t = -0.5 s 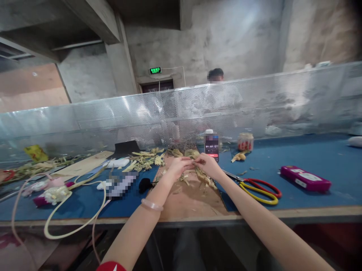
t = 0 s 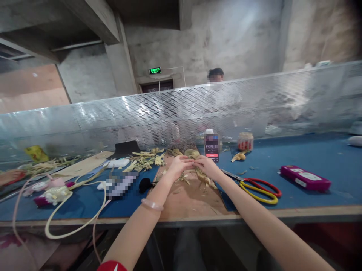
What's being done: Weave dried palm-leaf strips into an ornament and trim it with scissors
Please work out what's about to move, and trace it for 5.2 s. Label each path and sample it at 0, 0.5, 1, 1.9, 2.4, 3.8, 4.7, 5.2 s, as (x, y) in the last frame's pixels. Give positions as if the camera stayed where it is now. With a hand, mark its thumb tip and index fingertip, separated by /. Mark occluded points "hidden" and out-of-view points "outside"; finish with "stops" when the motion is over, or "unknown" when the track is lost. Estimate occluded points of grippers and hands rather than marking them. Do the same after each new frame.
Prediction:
left hand: (194, 163)/(187, 157) (193, 161)/(189, 158) (192, 163)/(187, 158) (188, 163)/(190, 158) (181, 171)/(187, 172) (191, 165)/(191, 162) (193, 164)/(194, 161) (194, 162)/(194, 160)
right hand: (194, 163)/(191, 164) (193, 161)/(191, 163) (192, 164)/(190, 166) (197, 161)/(195, 161) (200, 157)/(198, 157) (194, 160)/(192, 160) stops

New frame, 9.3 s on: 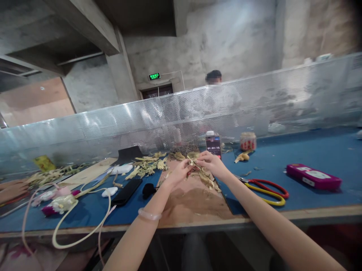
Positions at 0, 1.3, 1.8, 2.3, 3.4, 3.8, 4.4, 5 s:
left hand: (195, 164)/(196, 164) (194, 163)/(195, 164) (193, 162)/(195, 162) (191, 161)/(193, 161) (196, 165)/(195, 156) (194, 166)/(195, 159) stops

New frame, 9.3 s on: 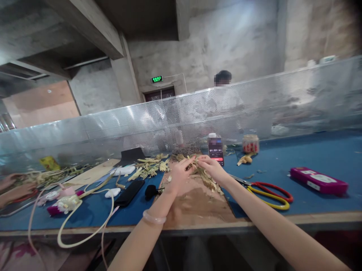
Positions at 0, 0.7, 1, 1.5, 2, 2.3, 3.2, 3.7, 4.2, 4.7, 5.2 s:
right hand: (198, 161)/(196, 165) (197, 163)/(194, 166) (196, 163)/(192, 163) (197, 162)/(196, 161) (196, 163)/(196, 161) (197, 163)/(202, 160) (198, 163)/(200, 160) (198, 161)/(198, 163) (197, 163)/(196, 165) (198, 164)/(200, 168) (198, 163)/(201, 167)

